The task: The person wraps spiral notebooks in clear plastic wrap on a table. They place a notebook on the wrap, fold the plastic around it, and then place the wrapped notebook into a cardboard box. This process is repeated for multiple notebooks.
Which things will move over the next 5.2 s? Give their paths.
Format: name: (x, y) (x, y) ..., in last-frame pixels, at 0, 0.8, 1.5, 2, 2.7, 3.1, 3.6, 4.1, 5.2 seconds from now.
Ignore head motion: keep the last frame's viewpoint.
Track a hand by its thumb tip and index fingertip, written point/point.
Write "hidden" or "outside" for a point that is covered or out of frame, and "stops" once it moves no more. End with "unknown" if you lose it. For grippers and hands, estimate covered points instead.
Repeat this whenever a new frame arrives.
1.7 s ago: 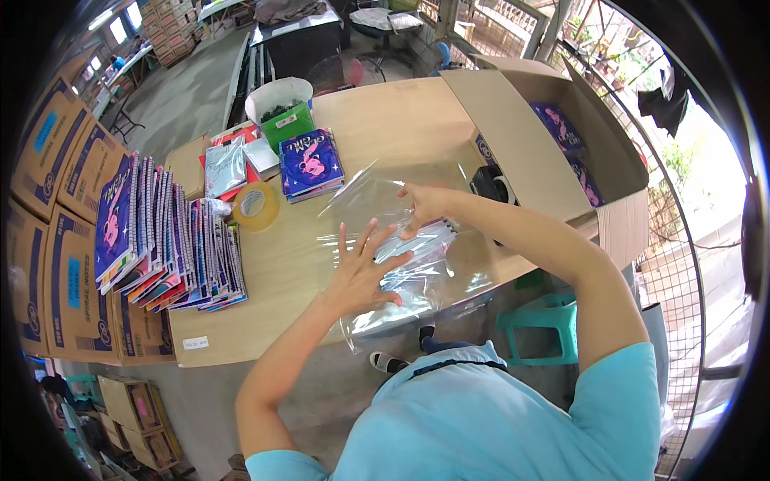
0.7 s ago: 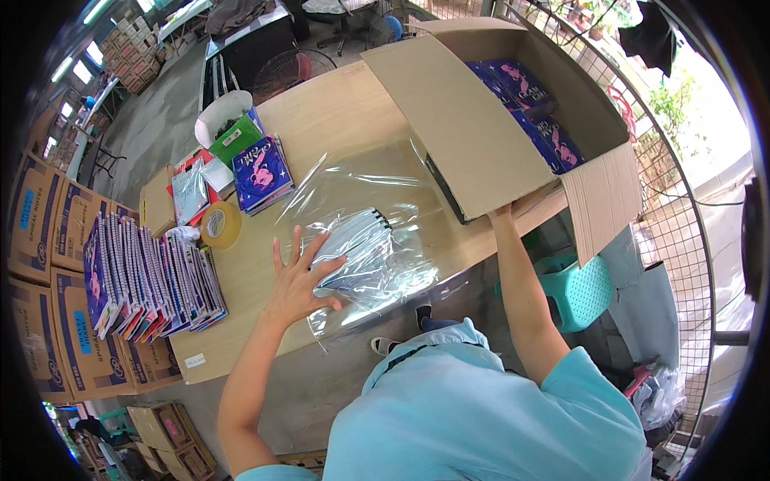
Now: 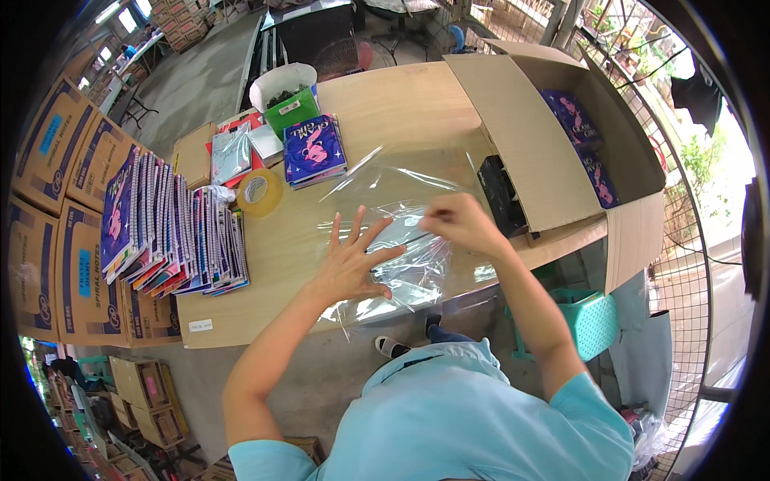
stack of spiral notebooks: (407, 250) (405, 248) (413, 243) (401, 242) (410, 246) (417, 236) (422, 238) (421, 238) (407, 237)
clear plastic sheet: (399, 255) (402, 253) (405, 244) (401, 245) (407, 254) (415, 243) (423, 245) (422, 245) (405, 235)
left hand: (390, 300)/(402, 252) (391, 212)/(370, 174) (426, 275)/(387, 237) (383, 247)/(362, 222) (383, 251)/(384, 248) (398, 257)/(404, 207) (401, 258)/(404, 218) (403, 259)/(405, 221) (370, 279)/(320, 243)
right hand: (421, 222)/(432, 227) (438, 253)/(440, 241) (437, 250)/(439, 227) (419, 223)/(420, 209) (419, 270)/(413, 269) (425, 267)/(411, 261) (517, 198)/(531, 181) (520, 235)/(515, 237) (425, 265)/(426, 233)

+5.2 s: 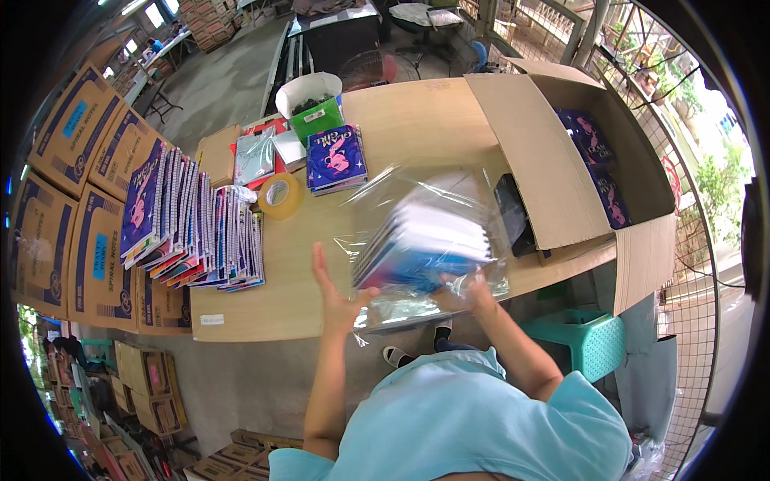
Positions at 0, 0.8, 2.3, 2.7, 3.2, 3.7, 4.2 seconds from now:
stack of spiral notebooks: (423, 249) (408, 265) (400, 258) (398, 258) (411, 262) (425, 267) (419, 275)
clear plastic sheet: (421, 247) (410, 272) (400, 263) (398, 263) (411, 269) (422, 274) (419, 277)
left hand: (385, 286)/(339, 248) (386, 261)/(382, 249) (419, 293)/(357, 258) (416, 292)/(365, 257) (397, 313)/(392, 262) (398, 314)/(413, 263) (416, 315)/(421, 261)
right hand: (438, 277)/(442, 247) (447, 284)/(427, 257) (448, 265)/(430, 257) (428, 269)/(415, 266) (458, 256)/(452, 243) (430, 235)/(427, 205) (454, 282)/(457, 275)

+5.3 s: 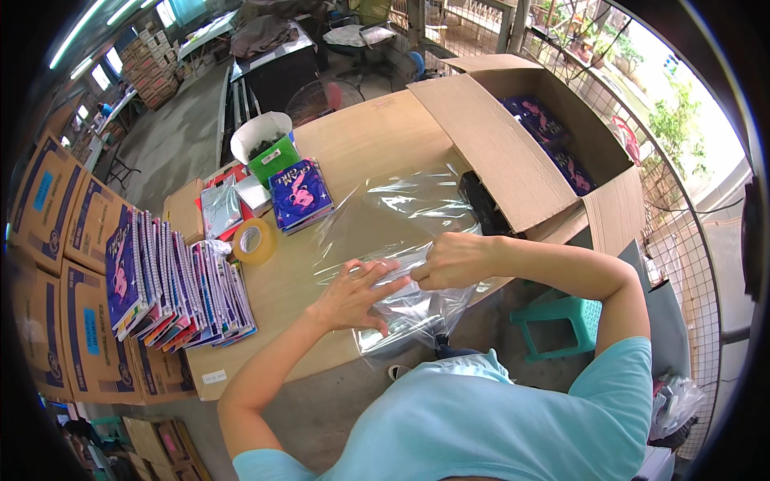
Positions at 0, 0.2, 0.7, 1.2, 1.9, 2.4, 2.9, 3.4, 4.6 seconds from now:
stack of spiral notebooks: (409, 295) (410, 295) (418, 290) (415, 290) (412, 286) (409, 279) (414, 275) (404, 290) (403, 279)
clear plastic sheet: (409, 291) (410, 295) (418, 286) (415, 284) (413, 277) (417, 277) (422, 275) (408, 286) (406, 289)
left hand: (386, 336)/(406, 282) (383, 334)/(405, 280) (385, 335)/(413, 286) (385, 341)/(420, 296) (397, 329)/(410, 284) (390, 330)/(403, 285) (393, 330)/(407, 284) (382, 331)/(408, 284) (402, 314)/(385, 268)
right hand: (440, 279)/(436, 277) (432, 280)/(420, 279) (431, 266)/(422, 268) (409, 279)/(401, 272) (388, 245)/(392, 211) (503, 208)/(503, 196) (507, 242)/(505, 243) (392, 271)/(403, 262) (417, 284)/(416, 256)

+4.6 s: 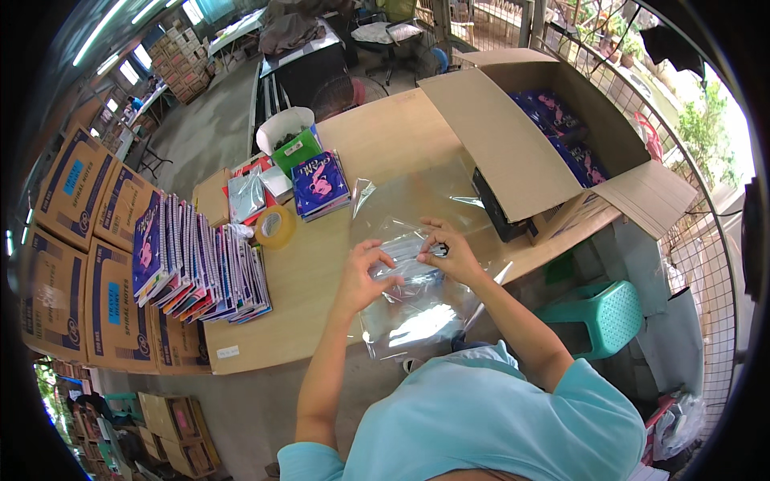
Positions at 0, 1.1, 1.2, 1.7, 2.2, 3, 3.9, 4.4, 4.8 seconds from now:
stack of spiral notebooks: (407, 265) (405, 261) (405, 262) (408, 263) (417, 257) (416, 258) (437, 278) (501, 201) (587, 114)
clear plastic sheet: (409, 274) (404, 260) (404, 258) (407, 263) (416, 259) (418, 259) (435, 277) (511, 191) (589, 109)
left hand: (403, 298)/(391, 253) (391, 267)/(375, 263) (388, 264)/(370, 255) (387, 264)/(385, 264) (394, 276)/(394, 234) (399, 277)/(395, 239) (425, 301)/(413, 269) (373, 307)/(368, 281) (379, 308)/(369, 277)
right hand: (419, 269)/(421, 243) (421, 257)/(426, 246) (418, 254)/(422, 241) (419, 261)/(407, 255) (425, 285)/(410, 280) (528, 231)/(533, 226) (451, 262)/(444, 273) (556, 263)/(571, 171) (605, 135)/(597, 106)

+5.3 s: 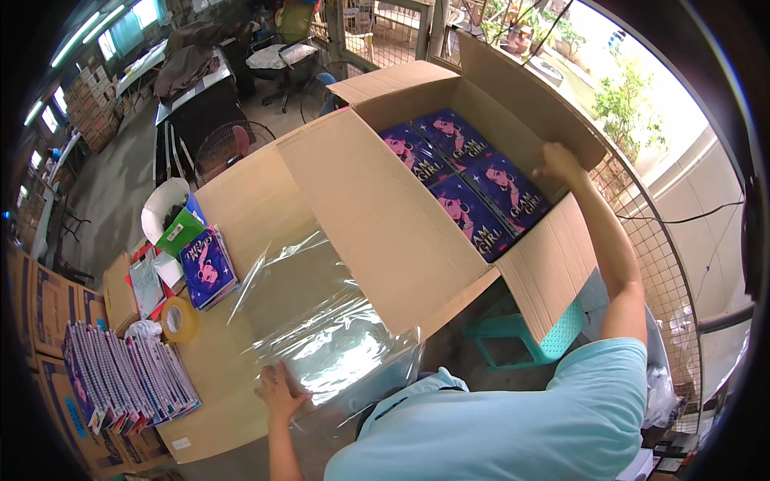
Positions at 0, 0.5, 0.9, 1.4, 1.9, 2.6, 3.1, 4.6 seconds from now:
stack of spiral notebooks: (208, 267) (208, 267) (208, 267) (219, 267) (208, 335) (296, 324) (309, 328) (320, 323)
left hand: (312, 400)/(279, 364) (322, 404)/(283, 363) (287, 373)/(258, 347) (209, 269)/(211, 275) (197, 334)/(223, 334) (307, 354)/(265, 313) (308, 363)/(274, 324) (315, 349)/(330, 347)
right hand: (536, 181)/(528, 153) (476, 250)/(458, 218) (257, 316)/(256, 301) (225, 253)/(244, 255) (254, 349)/(214, 318) (323, 332)/(323, 280) (343, 329)/(341, 296) (300, 313)/(311, 292)

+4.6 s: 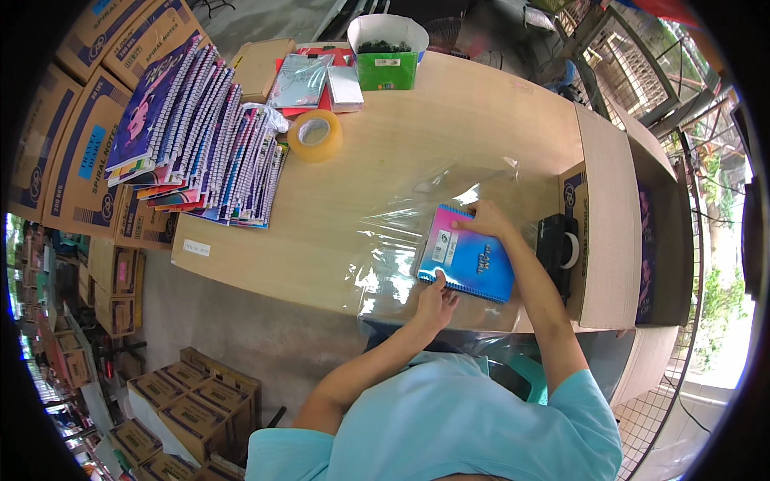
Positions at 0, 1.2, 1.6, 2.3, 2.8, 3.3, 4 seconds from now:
left hand: (438, 268)/(448, 275) (441, 304)/(435, 294) (412, 319)/(422, 317) (452, 323)/(459, 298) (472, 317)/(483, 284) (468, 327)/(479, 294) (466, 316)/(473, 284)
right hand: (452, 228)/(466, 217) (462, 317)/(464, 313) (489, 329)/(490, 324) (523, 260)/(526, 261) (457, 204)/(467, 215) (467, 183)/(471, 187) (477, 185)/(477, 181)

